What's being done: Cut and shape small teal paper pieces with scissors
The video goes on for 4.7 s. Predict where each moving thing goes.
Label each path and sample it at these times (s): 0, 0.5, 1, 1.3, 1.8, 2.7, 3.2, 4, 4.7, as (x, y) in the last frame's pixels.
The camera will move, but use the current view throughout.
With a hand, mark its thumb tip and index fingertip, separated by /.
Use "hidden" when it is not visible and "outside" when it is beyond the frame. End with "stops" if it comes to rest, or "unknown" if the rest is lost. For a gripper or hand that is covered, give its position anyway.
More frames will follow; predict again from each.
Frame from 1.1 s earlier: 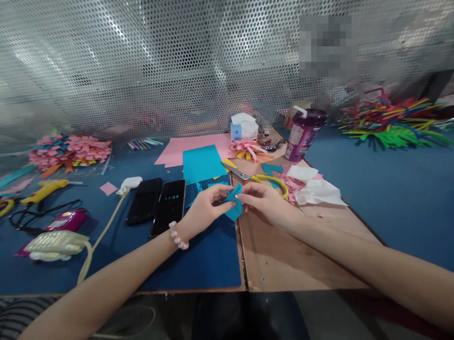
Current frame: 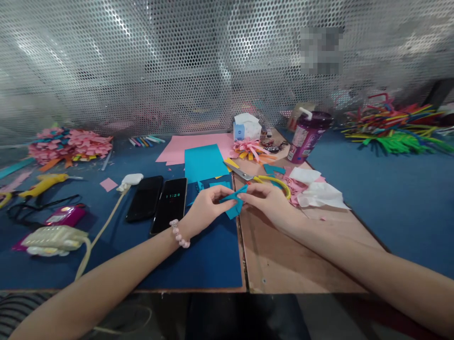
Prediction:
right hand: (240, 196)/(242, 198) (241, 194)/(245, 200) (239, 195)/(245, 201) (238, 195)/(246, 200) (238, 196)/(246, 202) (239, 196)/(240, 198) (242, 195)/(242, 198) (243, 191)/(244, 194) (233, 206)/(238, 214)

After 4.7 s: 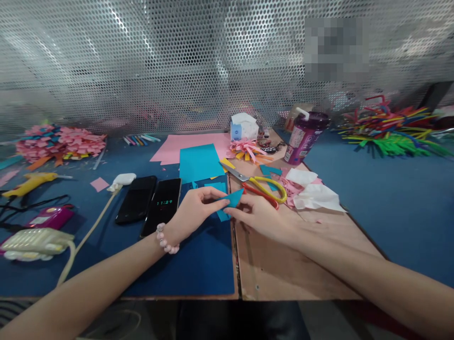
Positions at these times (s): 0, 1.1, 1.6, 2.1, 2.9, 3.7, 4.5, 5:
small folded teal paper: (233, 199) (234, 202) (234, 201) (233, 200) (232, 198) (224, 189) (220, 187) (243, 218)
scissors with red and yellow handles: (253, 182) (253, 182) (253, 182) (253, 182) (253, 182) (253, 182) (253, 181) (239, 184)
left hand: (230, 201)/(229, 198) (230, 203)/(231, 195) (228, 201)/(225, 184) (228, 200)/(225, 183) (228, 200)/(225, 183) (217, 181)/(219, 178) (227, 194)/(224, 200) (243, 230)/(242, 231)
right hand: (227, 209)/(233, 216) (225, 223)/(234, 226) (225, 219)/(232, 223) (225, 212)/(240, 218) (232, 198)/(244, 208) (237, 196)/(248, 206) (257, 189)/(265, 186) (239, 190)/(242, 194)

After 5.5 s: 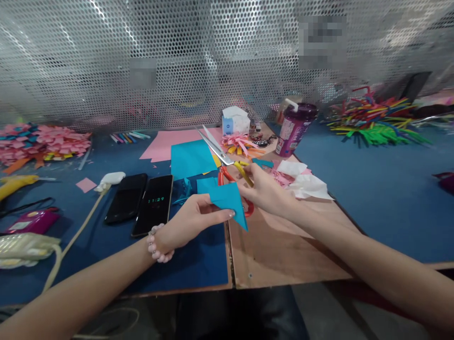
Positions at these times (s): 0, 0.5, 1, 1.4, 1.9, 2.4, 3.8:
small folded teal paper: (230, 200) (191, 168) (181, 161) (174, 160) (175, 160) (174, 161) (174, 165)
scissors with red and yellow handles: (233, 167) (269, 156) (248, 193) (244, 198) stops
left hand: (232, 213)/(239, 207) (202, 174)/(203, 175) (198, 171)/(195, 169) (194, 168)/(192, 167) (195, 169)/(192, 168) stops
right hand: (232, 184)/(239, 176) (261, 178)/(260, 173) (252, 202)/(259, 201) (250, 204)/(248, 208) (251, 203)/(246, 208) (250, 205)/(249, 211) (250, 208)/(255, 213)

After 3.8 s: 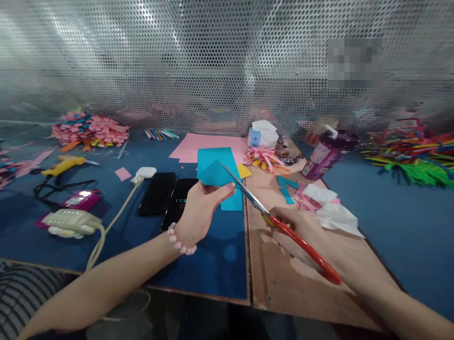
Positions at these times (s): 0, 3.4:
small folded teal paper: (214, 176) (212, 157)
left hand: (234, 186)/(230, 184) (217, 163)/(214, 168)
right hand: (276, 229)/(281, 235) (260, 198)/(264, 205)

